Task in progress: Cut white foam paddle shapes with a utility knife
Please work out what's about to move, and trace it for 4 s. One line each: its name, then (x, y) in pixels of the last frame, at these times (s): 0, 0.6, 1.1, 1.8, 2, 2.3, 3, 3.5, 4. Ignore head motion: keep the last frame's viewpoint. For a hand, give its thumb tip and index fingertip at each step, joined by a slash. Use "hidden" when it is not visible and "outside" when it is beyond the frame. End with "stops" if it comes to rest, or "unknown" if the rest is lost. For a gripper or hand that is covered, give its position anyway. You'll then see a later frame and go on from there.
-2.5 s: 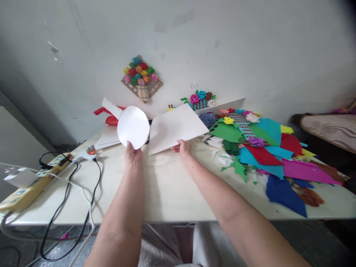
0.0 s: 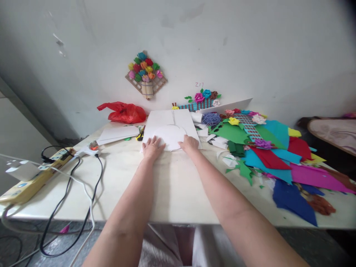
right hand: (179, 142)/(180, 140) (171, 148)/(174, 140) stops

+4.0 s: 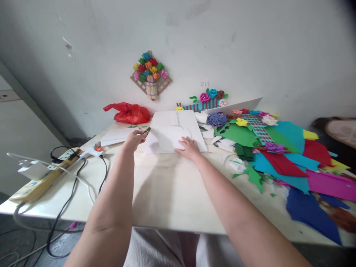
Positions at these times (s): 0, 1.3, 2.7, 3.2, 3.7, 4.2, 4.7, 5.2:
yellow and black utility knife: (145, 133) (177, 132) (209, 135) (210, 139) stops
left hand: (147, 134)/(144, 134) (179, 140)/(174, 139) (177, 147)/(177, 141) (177, 146)/(176, 140) (172, 145)/(171, 138) (172, 145)/(169, 139) (159, 138)/(157, 134) unknown

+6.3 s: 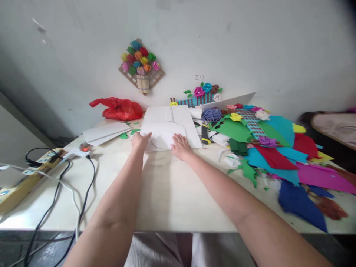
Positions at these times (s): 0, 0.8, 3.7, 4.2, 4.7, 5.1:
white foam paddle template: (166, 133) (163, 132) (161, 128) (161, 130) (163, 133) (163, 137)
large white foam board: (169, 125) (163, 124) (160, 119) (160, 121) (165, 125) (166, 130)
yellow and black utility knife: (205, 134) (205, 134) (206, 129) (204, 128) (202, 128) (209, 127)
left hand: (151, 134)/(143, 134) (148, 136)/(131, 135) (145, 135)/(139, 137) (144, 136)/(138, 137) (145, 137)/(137, 140) (146, 141)/(134, 141)
right hand: (172, 145)/(172, 138) (168, 146)/(167, 137) (200, 137)/(202, 131) (193, 136)/(193, 129) (203, 132)/(200, 128) (210, 133)/(209, 125)

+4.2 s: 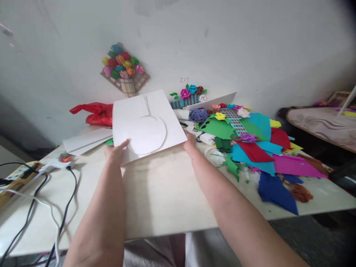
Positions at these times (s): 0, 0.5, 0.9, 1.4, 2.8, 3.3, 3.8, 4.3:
white foam paddle template: (147, 133) (149, 136) (150, 140) (153, 140) stops
large white foam board: (146, 125) (151, 128) (153, 134) stops
left hand: (130, 141)/(124, 143) (132, 142)/(123, 146) (133, 146)/(120, 147) (137, 145)/(126, 148) (136, 145)/(137, 141) stops
right hand: (181, 137)/(180, 130) (190, 133)/(187, 129) (196, 133)/(195, 125) (193, 135)/(191, 132) (169, 141)/(169, 135) (164, 145)/(164, 139) stops

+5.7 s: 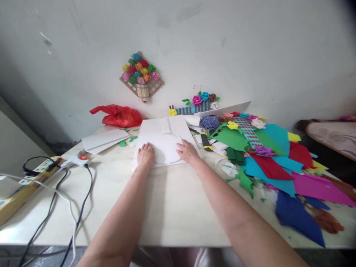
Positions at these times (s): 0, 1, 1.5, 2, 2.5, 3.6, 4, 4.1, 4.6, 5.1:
white foam paddle template: (164, 146) (173, 145) (176, 145) (174, 146) (175, 145) (176, 145) (174, 142) stops
large white foam board: (166, 139) (166, 141) (166, 140) (162, 141) (163, 141) (162, 142) stops
left hand: (153, 149)/(152, 145) (162, 147)/(157, 142) (165, 148)/(160, 143) (163, 148)/(159, 143) (164, 147)/(160, 143) (165, 147)/(161, 144) (165, 148)/(161, 145) (165, 148)/(160, 144) (174, 148)/(170, 142) (178, 149)/(173, 143)
right hand: (177, 150)/(177, 144) (195, 134)/(191, 135) (193, 134)/(189, 137) (191, 135)/(188, 135) (198, 134)/(191, 133) (187, 143)/(187, 136) (177, 149)/(177, 142) (177, 148)/(178, 142) (178, 148)/(179, 142) (180, 147)/(179, 142)

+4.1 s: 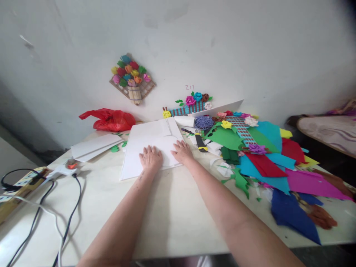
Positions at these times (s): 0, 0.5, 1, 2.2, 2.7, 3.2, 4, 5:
purple pen: (187, 131) (187, 131) (187, 131) (187, 131) (186, 130) (185, 129) (171, 136) (172, 137)
left hand: (159, 151)/(155, 148) (168, 151)/(164, 145) (172, 152)/(168, 146) (172, 153)/(169, 146) (172, 153)/(170, 146) (172, 153)/(170, 146) (171, 152)/(170, 146) (169, 151)/(169, 145)

